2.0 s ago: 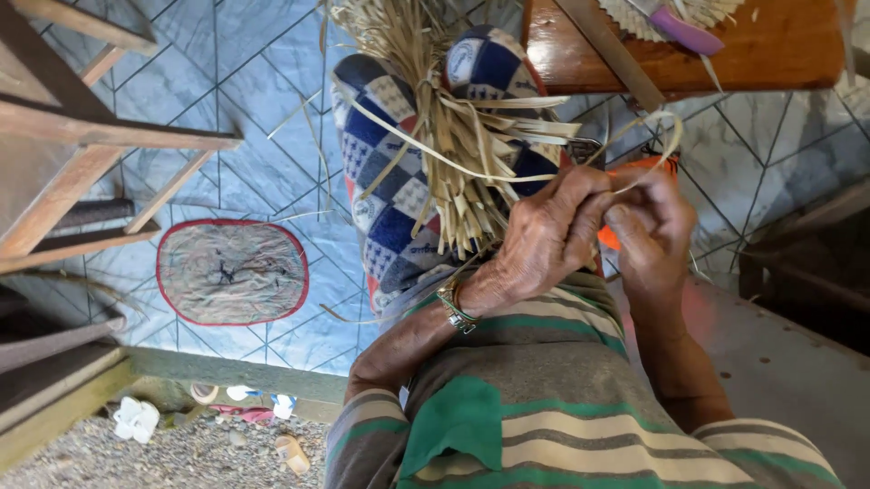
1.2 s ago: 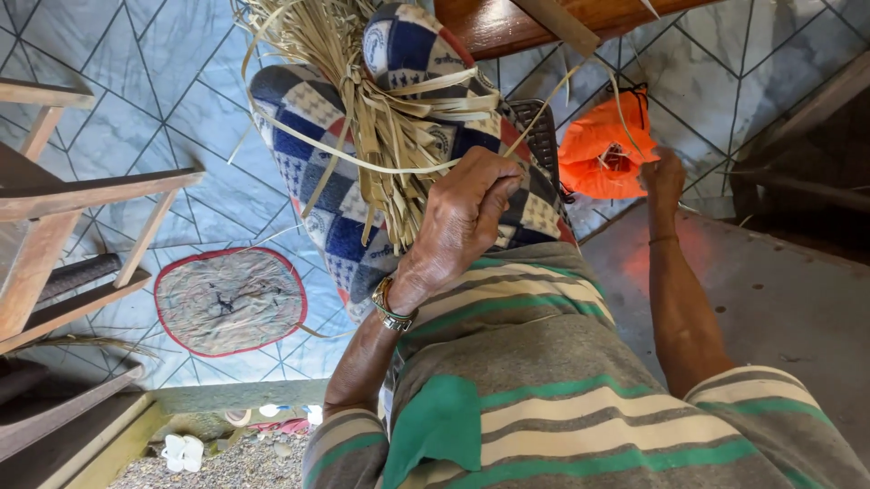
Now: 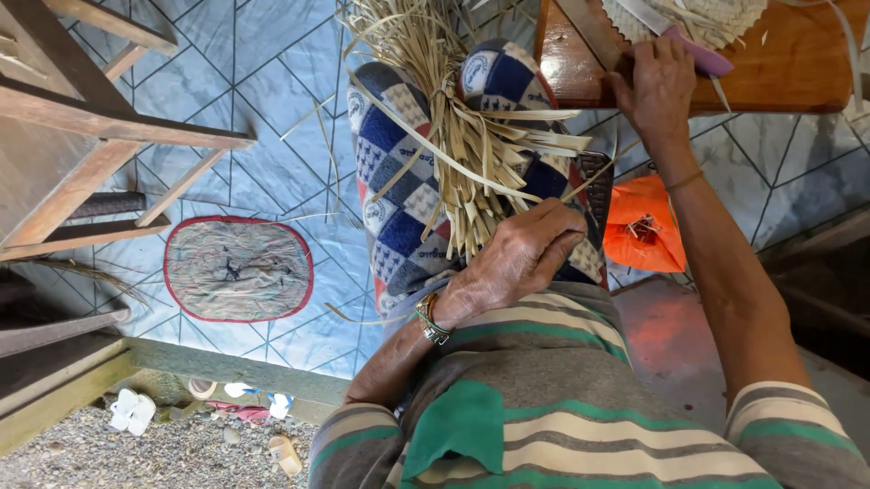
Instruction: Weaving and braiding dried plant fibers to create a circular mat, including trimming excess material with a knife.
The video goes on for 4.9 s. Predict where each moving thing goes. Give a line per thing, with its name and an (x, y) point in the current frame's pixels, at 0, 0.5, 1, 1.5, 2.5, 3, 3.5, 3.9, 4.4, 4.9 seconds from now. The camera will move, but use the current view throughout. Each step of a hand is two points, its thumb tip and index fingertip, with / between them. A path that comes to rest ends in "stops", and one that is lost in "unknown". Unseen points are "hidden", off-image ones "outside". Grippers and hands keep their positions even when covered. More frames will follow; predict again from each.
knife with purple handle: (672, 34) (661, 24) (675, 54) (474, 259) (527, 160) (576, 123) (527, 165) (562, 151) (562, 158) (546, 186)
long dried leaf strip: (462, 168) (454, 164) (420, 166) (413, 206) (463, 208) (394, 184) (512, 176) (512, 174) (447, 166) (518, 206)
left hand: (574, 237)/(586, 235) (566, 238)/(578, 232) (541, 228)/(553, 220) (520, 307)/(542, 294) (338, 306)/(356, 310) (159, 277)/(121, 276) (500, 197)/(512, 192) (388, 210)/(398, 219) (274, 178)/(280, 187) (475, 218)/(483, 230)
right hand: (614, 70)/(637, 59) (664, 41)/(668, 26) (673, 59)/(675, 50) (515, 252)/(528, 287) (524, 146)/(533, 183) (579, 108)/(576, 146) (525, 163)/(536, 193) (561, 146)/(566, 180) (564, 150)/(567, 182) (544, 185)/(559, 210)

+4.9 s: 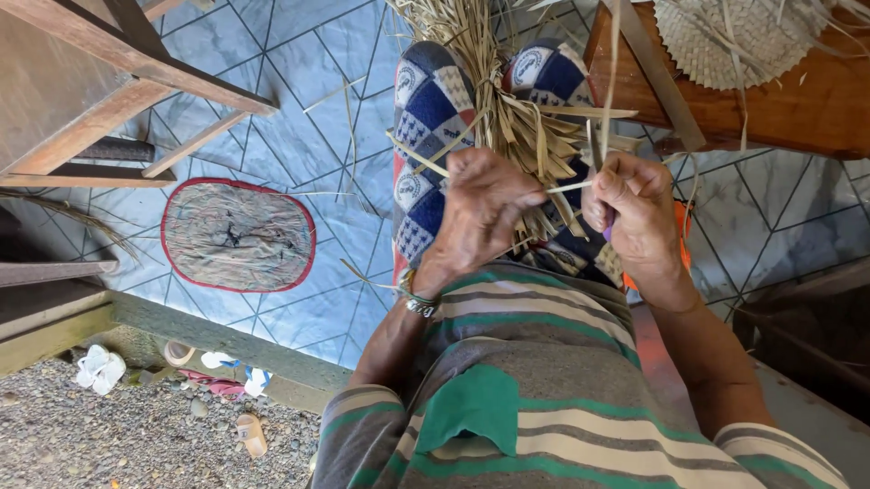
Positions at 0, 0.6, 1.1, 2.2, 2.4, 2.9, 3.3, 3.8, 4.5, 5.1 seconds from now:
knife with purple handle: (598, 174) (647, 158) (602, 193) (638, 191) (652, 189) (793, 179) (607, 202) (600, 253) (690, 134) (725, 123)
long dried leaf strip: (571, 187) (499, 161) (585, 203) (480, 181) (479, 184) (521, 190) (292, 99) (564, 197) (577, 168) (486, 135)
left hand: (533, 191)/(536, 205) (337, 169)/(340, 175) (567, 210)/(573, 207) (306, 191)/(310, 197) (300, 193)/(305, 202) (249, 220)/(253, 228) (237, 188)/(279, 178) (559, 207)/(555, 216) (405, 238)/(404, 252) (199, 171)/(203, 194)
right hand: (597, 172)/(606, 199) (644, 153)/(645, 176) (599, 191)/(607, 215) (641, 180)/(636, 207) (658, 179)/(652, 213) (830, 194)/(821, 207) (606, 191)/(627, 216) (564, 194)/(580, 223) (697, 126)/(679, 163) (742, 98)/(721, 136)

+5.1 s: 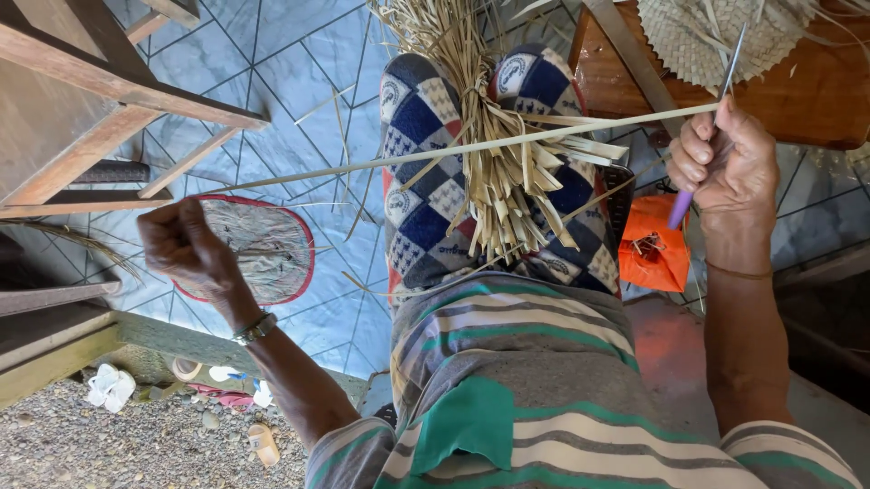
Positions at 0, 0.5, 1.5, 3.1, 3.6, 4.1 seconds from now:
knife with purple handle: (711, 125) (708, 88) (650, 56) stops
long dried leaf strip: (469, 148) (74, 221) (518, 139) (528, 173) (540, 195) (572, 231)
left hand: (184, 198)/(190, 220) (132, 270)/(137, 286) (494, 188)/(496, 176) (383, 147)/(407, 147) (373, 154)/(398, 151) (417, 144)/(436, 138)
right hand: (728, 98)/(708, 137) (719, 33)/(702, 64) (514, 154)/(507, 159) unknown

